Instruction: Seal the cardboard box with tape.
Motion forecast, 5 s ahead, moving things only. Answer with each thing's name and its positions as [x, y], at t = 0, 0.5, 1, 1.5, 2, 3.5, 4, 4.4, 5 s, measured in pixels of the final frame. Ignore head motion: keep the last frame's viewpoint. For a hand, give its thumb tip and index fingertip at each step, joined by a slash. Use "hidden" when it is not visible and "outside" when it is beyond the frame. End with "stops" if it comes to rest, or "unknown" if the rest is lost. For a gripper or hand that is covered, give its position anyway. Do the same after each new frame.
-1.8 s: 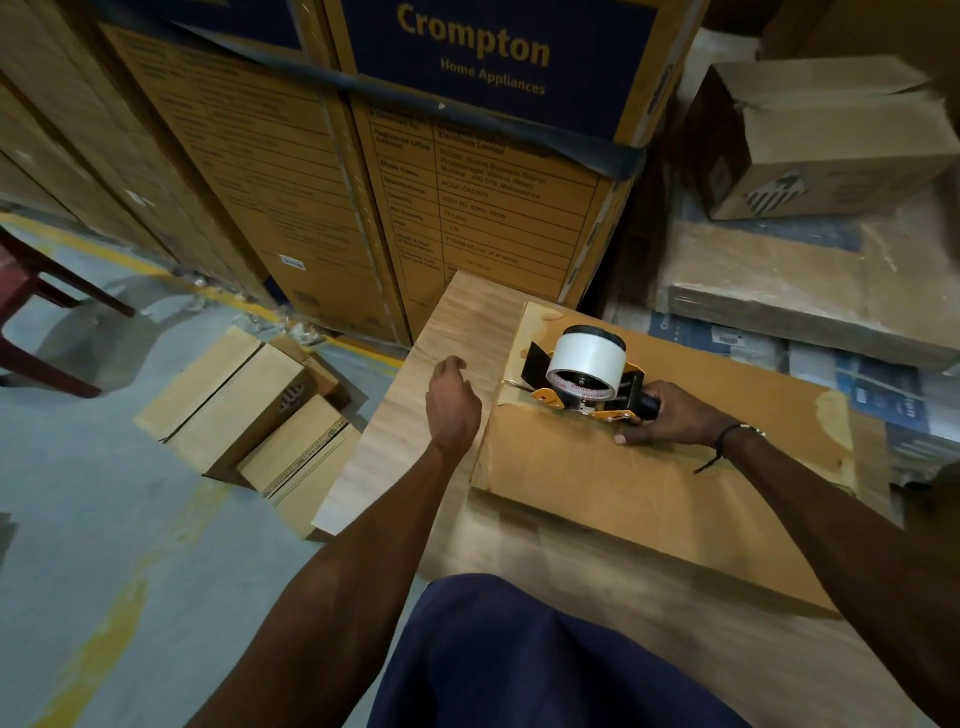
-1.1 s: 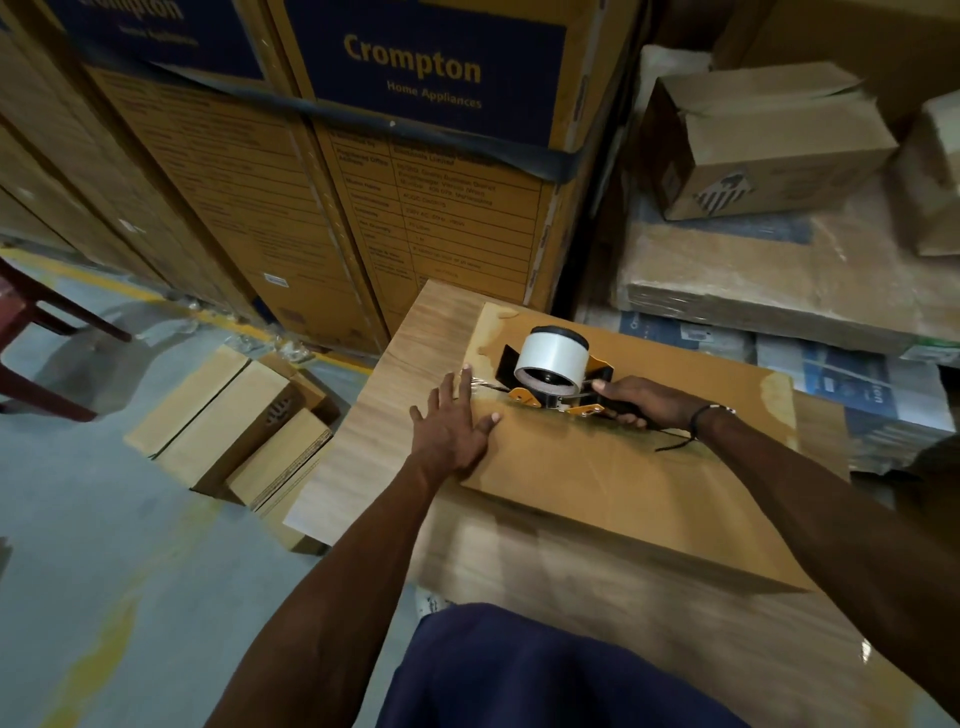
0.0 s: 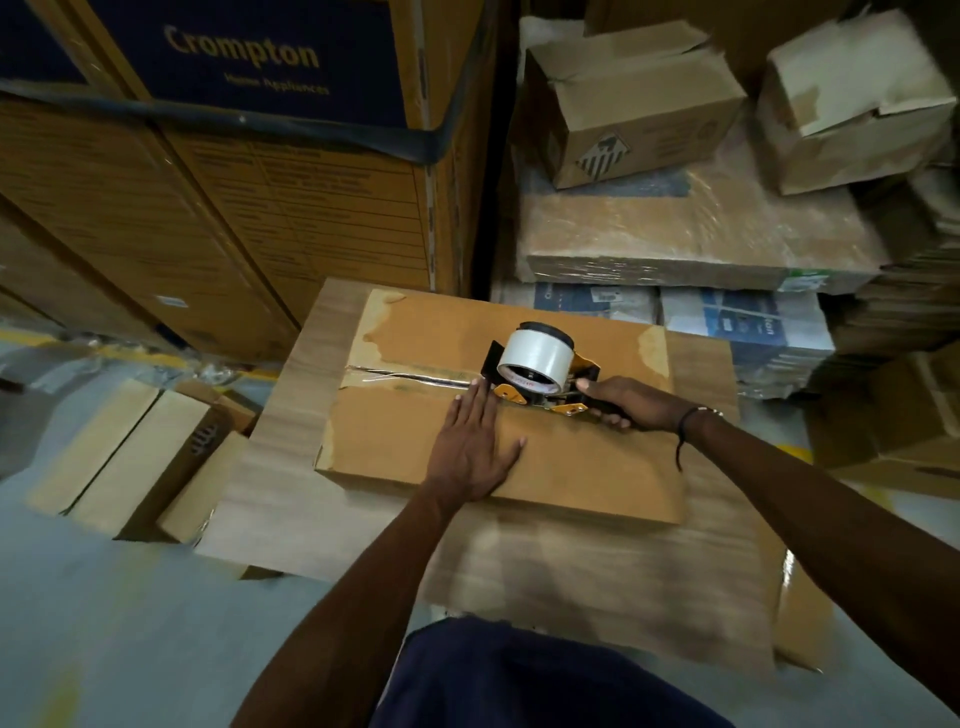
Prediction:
long brown cardboard box: [502, 405] [470, 403] [474, 404] [484, 404] [485, 404] [483, 402] [483, 397] [474, 397] [476, 395]
orange and black tape dispenser: [540, 372] [501, 364] [587, 390] [698, 411] [732, 424] [744, 408] [711, 446] [729, 462] [729, 462]
left hand: [520, 433]/[490, 391] [509, 422]/[461, 387] [517, 423]/[467, 379] [548, 424]/[505, 383] [659, 457]/[610, 400] [654, 458]/[607, 399] [653, 457]/[608, 399] [625, 443]/[607, 400] [527, 483]/[504, 424]
right hand: [576, 377]/[596, 412] [539, 371]/[562, 411] [619, 391]/[638, 425] [725, 417]/[733, 448] [753, 428]/[764, 458] [755, 437]/[762, 469] [715, 514]/[740, 503] [635, 437]/[634, 435] [614, 404]/[652, 364]

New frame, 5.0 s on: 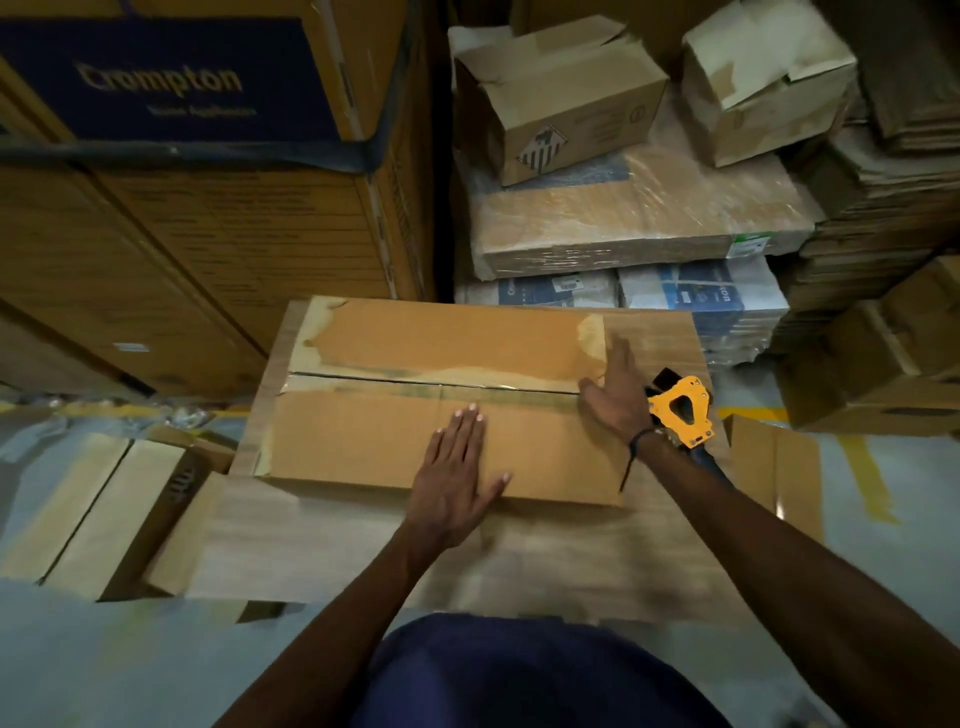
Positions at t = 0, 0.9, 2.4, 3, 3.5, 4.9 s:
long brown cardboard box: [447, 393] [479, 417] [512, 362] stops
orange and black tape dispenser: [679, 413] [679, 413] [679, 413] [730, 434] [705, 432] [509, 340]
left hand: [506, 470]/[477, 416] [450, 510]/[463, 452] [480, 410]/[473, 375] [651, 402]/[665, 402] [631, 420]/[651, 415] [472, 408]/[473, 405]
right hand: [581, 383]/[613, 338] [544, 383]/[572, 348] [578, 403]/[614, 407] [774, 497]/[804, 468] [728, 471]/[740, 454] [538, 344]/[561, 396]

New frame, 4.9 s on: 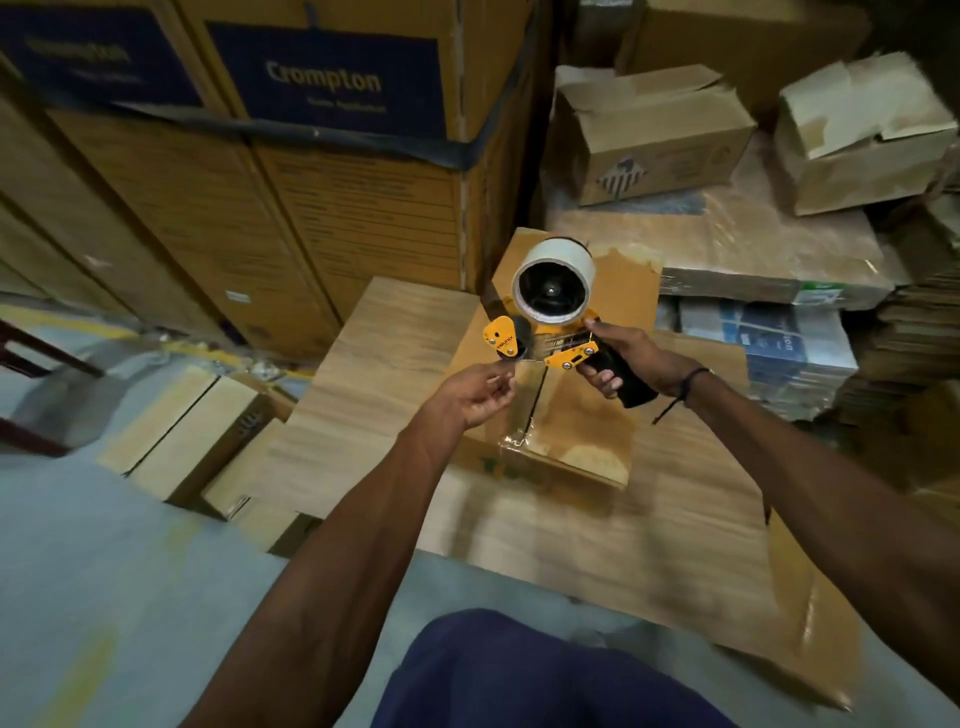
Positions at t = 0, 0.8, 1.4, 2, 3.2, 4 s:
long brown cardboard box: [558, 368] [558, 368] [558, 368] [558, 368] [560, 344] [563, 355]
orange and black tape dispenser: [555, 312] [513, 357] [523, 404] [527, 410] [654, 461] [694, 471]
left hand: [512, 375]/[513, 371] [429, 373]/[408, 372] [414, 403]/[403, 401] [485, 439]/[463, 396] [478, 487]/[463, 398] [562, 515]/[565, 422]
right hand: [579, 321]/[592, 371] [534, 365]/[555, 405] [546, 409]/[568, 443] [547, 415]/[559, 442] [695, 468]/[721, 501] [743, 480]/[771, 511]

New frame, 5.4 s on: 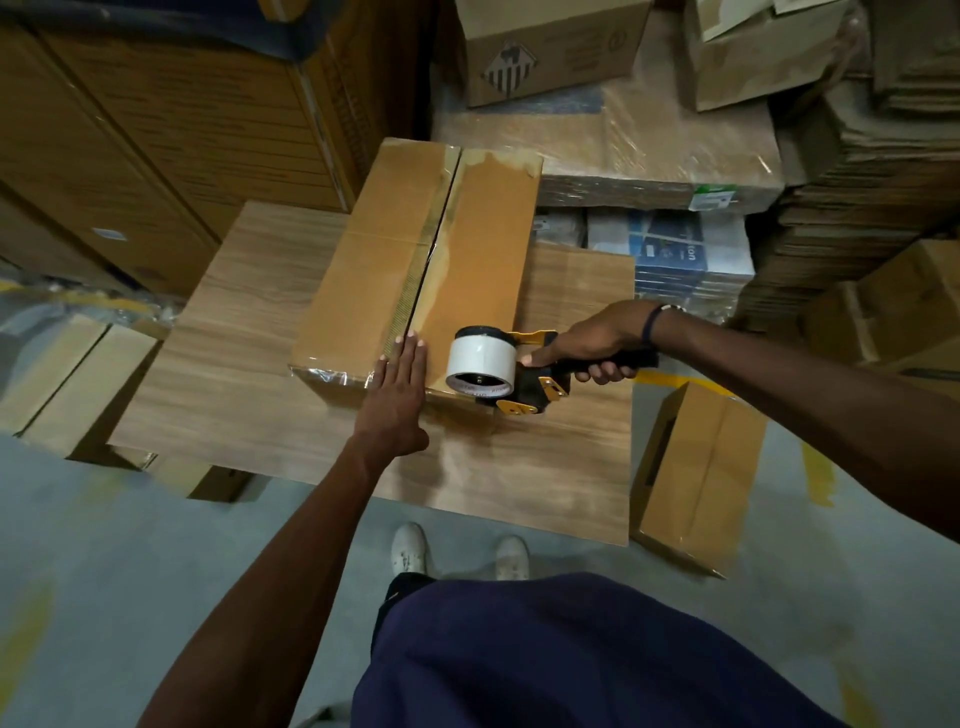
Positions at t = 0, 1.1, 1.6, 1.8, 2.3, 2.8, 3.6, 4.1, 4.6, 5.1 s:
orange and black tape dispenser: [502, 372] [565, 362] [567, 376] stops
left hand: [418, 441]/[415, 346] [418, 440]/[416, 348] [424, 435]/[417, 346] [443, 427]/[423, 344] [472, 400]/[485, 355] [412, 398]/[433, 349] [360, 319]/[336, 281] [428, 326]/[427, 292] [437, 280]/[429, 249] [353, 299]/[314, 280]
right hand: [523, 358]/[581, 374] [561, 390]/[584, 420] [573, 416]/[585, 405] [545, 362]/[551, 349] [507, 353]/[516, 356] [498, 350]/[497, 344] [503, 350]/[520, 351] [442, 313]/[452, 287] [448, 329]/[450, 285] [459, 312]/[511, 280]

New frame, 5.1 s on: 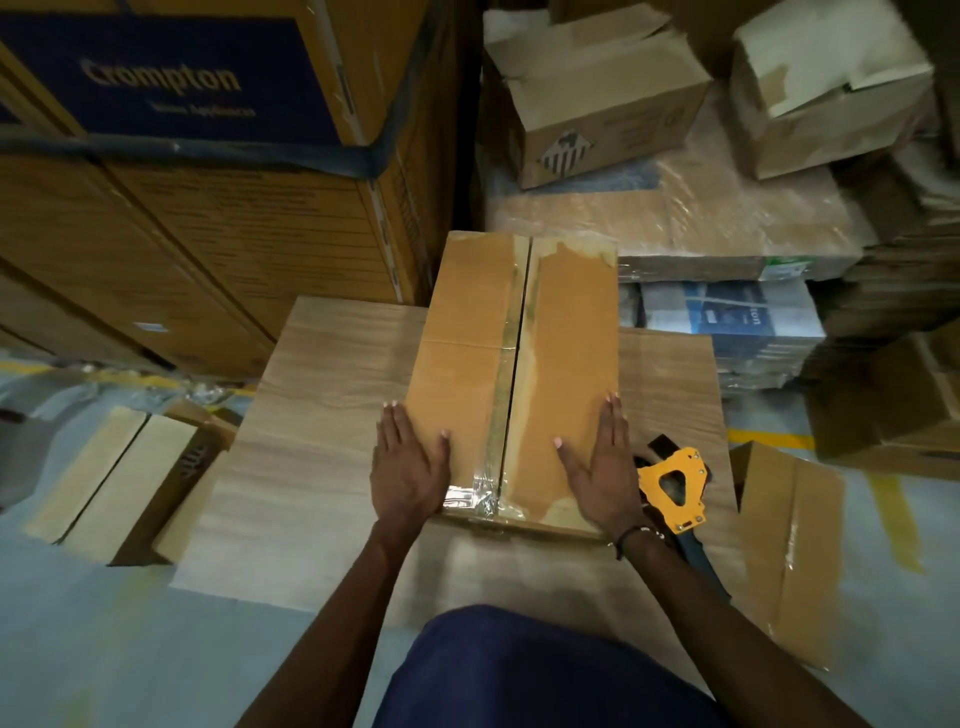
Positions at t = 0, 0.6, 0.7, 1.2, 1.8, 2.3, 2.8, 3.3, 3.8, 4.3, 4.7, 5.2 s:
long brown cardboard box: [516, 378] [512, 389] [503, 398] [430, 439] [399, 414] [351, 432] [354, 438] [383, 461] [423, 459] [475, 416] [474, 406] [483, 414]
left hand: [443, 431]/[395, 407] [435, 431]/[395, 408] [421, 436]/[385, 411] [313, 425]/[284, 407] [404, 545]/[389, 472] [253, 524]/[293, 481] [265, 508]/[284, 462] [348, 467]/[304, 444] [376, 464]/[346, 426] [452, 424]/[431, 382] [448, 468]/[443, 419] [558, 489]/[567, 459]
right hand: [560, 439]/[612, 399] [550, 452]/[603, 419] [534, 466]/[590, 434] [410, 542]/[484, 514] [485, 417]/[492, 376] [448, 406]/[460, 349] [442, 438]/[480, 394] [453, 510]/[503, 478] [502, 458]/[542, 420] [546, 443]/[595, 431] [540, 444]/[592, 434] [679, 553]/[714, 551]

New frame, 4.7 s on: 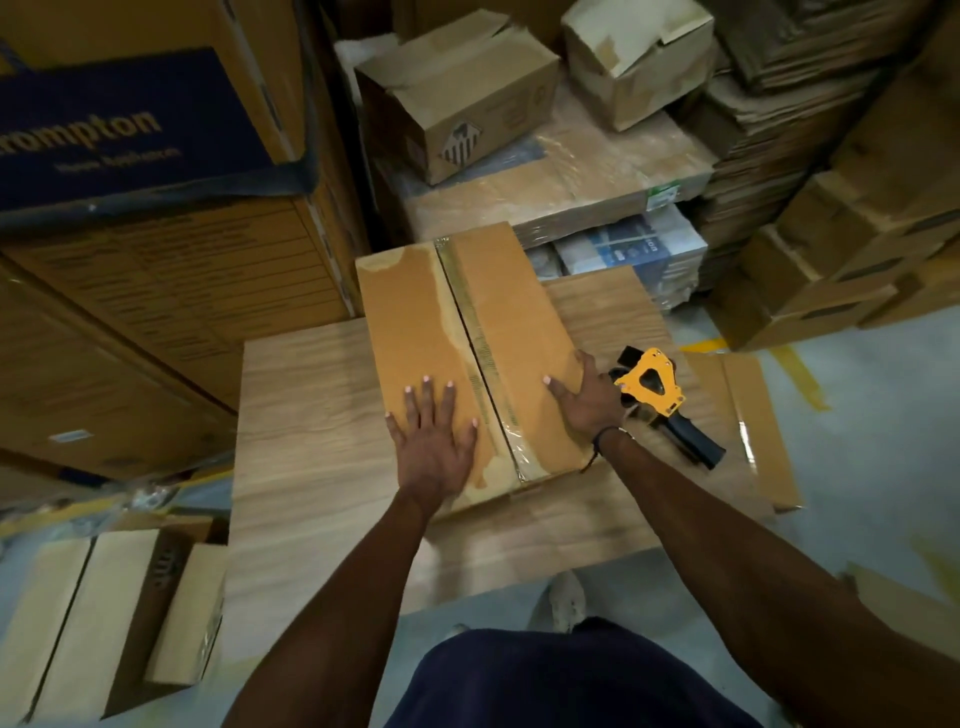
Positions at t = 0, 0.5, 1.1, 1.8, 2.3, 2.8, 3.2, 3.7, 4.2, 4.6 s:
orange and black tape dispenser: [650, 386] [648, 384] [633, 377] [579, 286] [475, 347] [442, 405] [513, 419] [530, 443] [531, 440] [522, 448]
left hand: [471, 422]/[449, 385] [572, 399]/[569, 374] [598, 415]/[574, 388] [534, 356]/[571, 374] [479, 422]/[480, 420] [407, 474]/[417, 473] [373, 516]/[376, 531] [403, 516]/[402, 519] [490, 523]/[430, 485] [509, 543]/[463, 491]
right hand: [541, 372]/[576, 355] [678, 420]/[701, 411] [647, 409]/[666, 413] [625, 279]/[639, 338] [518, 333]/[544, 394] [479, 383]/[515, 432] [540, 400]/[567, 439] [557, 423]/[596, 458] [559, 434]/[572, 454] [556, 425]/[590, 465]

